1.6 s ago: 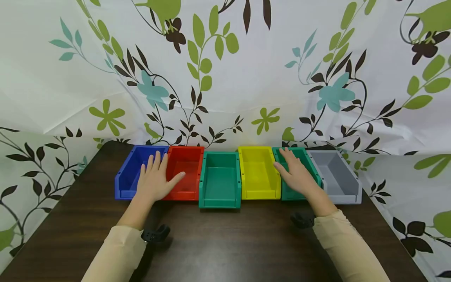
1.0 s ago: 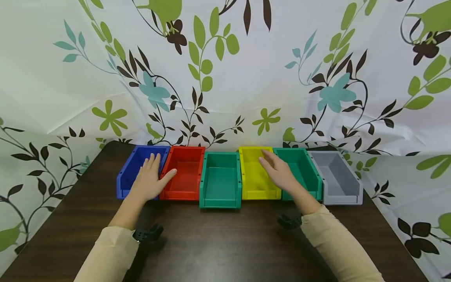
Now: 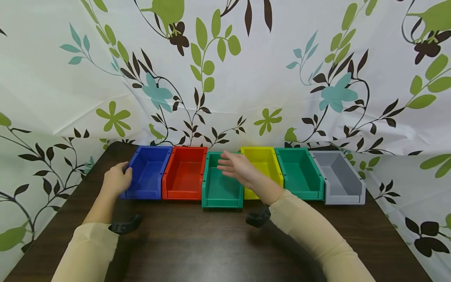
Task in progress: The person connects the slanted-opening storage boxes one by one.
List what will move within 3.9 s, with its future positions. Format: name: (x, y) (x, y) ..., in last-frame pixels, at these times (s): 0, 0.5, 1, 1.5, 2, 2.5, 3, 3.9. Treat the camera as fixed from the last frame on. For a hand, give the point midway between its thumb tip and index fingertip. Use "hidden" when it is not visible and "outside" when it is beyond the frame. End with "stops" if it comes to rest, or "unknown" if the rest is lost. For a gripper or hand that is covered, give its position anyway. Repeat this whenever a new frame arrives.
red storage box: (185, 173) (185, 173) (180, 173) (178, 173) (179, 173) (179, 174) (180, 170) (178, 166)
right hand: (220, 154) (203, 154) (196, 155) (192, 162) stops

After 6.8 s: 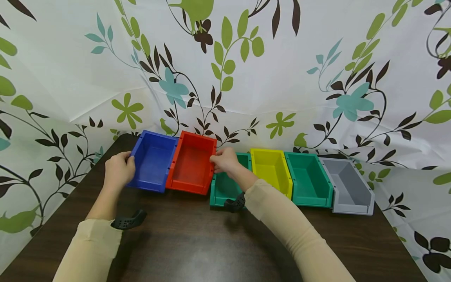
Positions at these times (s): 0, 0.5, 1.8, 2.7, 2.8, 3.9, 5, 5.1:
left hand: (124, 155) (125, 162) (123, 163) (123, 162) (124, 162) (123, 162) (144, 153) (148, 153)
right hand: (209, 159) (202, 156) (157, 166) (158, 168) (159, 168) (166, 177) (195, 169) (198, 167)

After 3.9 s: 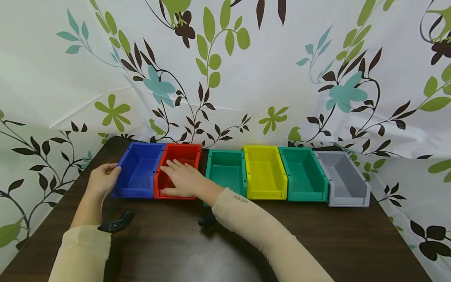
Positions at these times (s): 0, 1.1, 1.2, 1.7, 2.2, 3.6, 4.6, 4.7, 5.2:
blue storage box: (139, 170) (142, 168) (142, 168) (142, 168) (137, 171) (131, 171) stops
green storage box: (226, 176) (226, 176) (226, 176) (226, 176) (226, 176) (216, 180) (216, 169) stops
left hand: (110, 166) (131, 157) (135, 156) (155, 162) (153, 167) (146, 168) stops
right hand: (156, 180) (186, 170) (189, 168) (210, 165) (234, 170) (230, 168) (233, 161) stops

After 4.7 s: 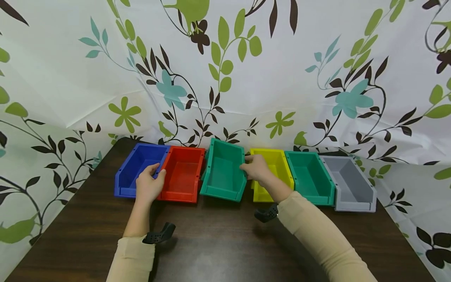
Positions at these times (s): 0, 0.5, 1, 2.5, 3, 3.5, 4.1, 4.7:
right hand: (240, 163) (239, 163) (239, 161) (204, 164) (199, 170) (200, 172) (200, 174) (200, 177)

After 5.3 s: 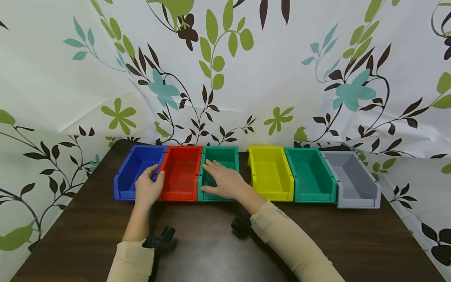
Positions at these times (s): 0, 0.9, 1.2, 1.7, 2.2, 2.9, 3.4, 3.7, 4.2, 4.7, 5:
blue storage box: (140, 172) (136, 171) (131, 172) stops
red storage box: (180, 173) (176, 174) (172, 174) stops
green storage box: (219, 174) (215, 175) (210, 175) stops
yellow storage box: (271, 174) (269, 173) (270, 174) (268, 173) (260, 172) (257, 169) (255, 166) stops
left hand: (155, 169) (149, 169) (143, 169) (154, 165) (185, 171) unknown
right hand: (198, 177) (257, 165) (272, 162) (275, 159) (275, 159) (276, 162) (273, 161) (271, 161) (269, 160) (263, 159) (255, 161)

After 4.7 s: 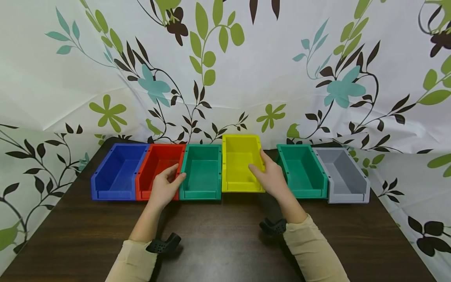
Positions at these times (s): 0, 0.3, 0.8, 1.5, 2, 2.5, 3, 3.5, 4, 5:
yellow storage box: (243, 164) (243, 163) (244, 163) (243, 164) (243, 165) (242, 166) (242, 166) (241, 169) (241, 172) (236, 173)
right hand: (255, 157) (247, 158) (217, 176) (218, 177) (218, 178) (218, 167) (218, 163) (218, 169) (218, 173) (260, 160)

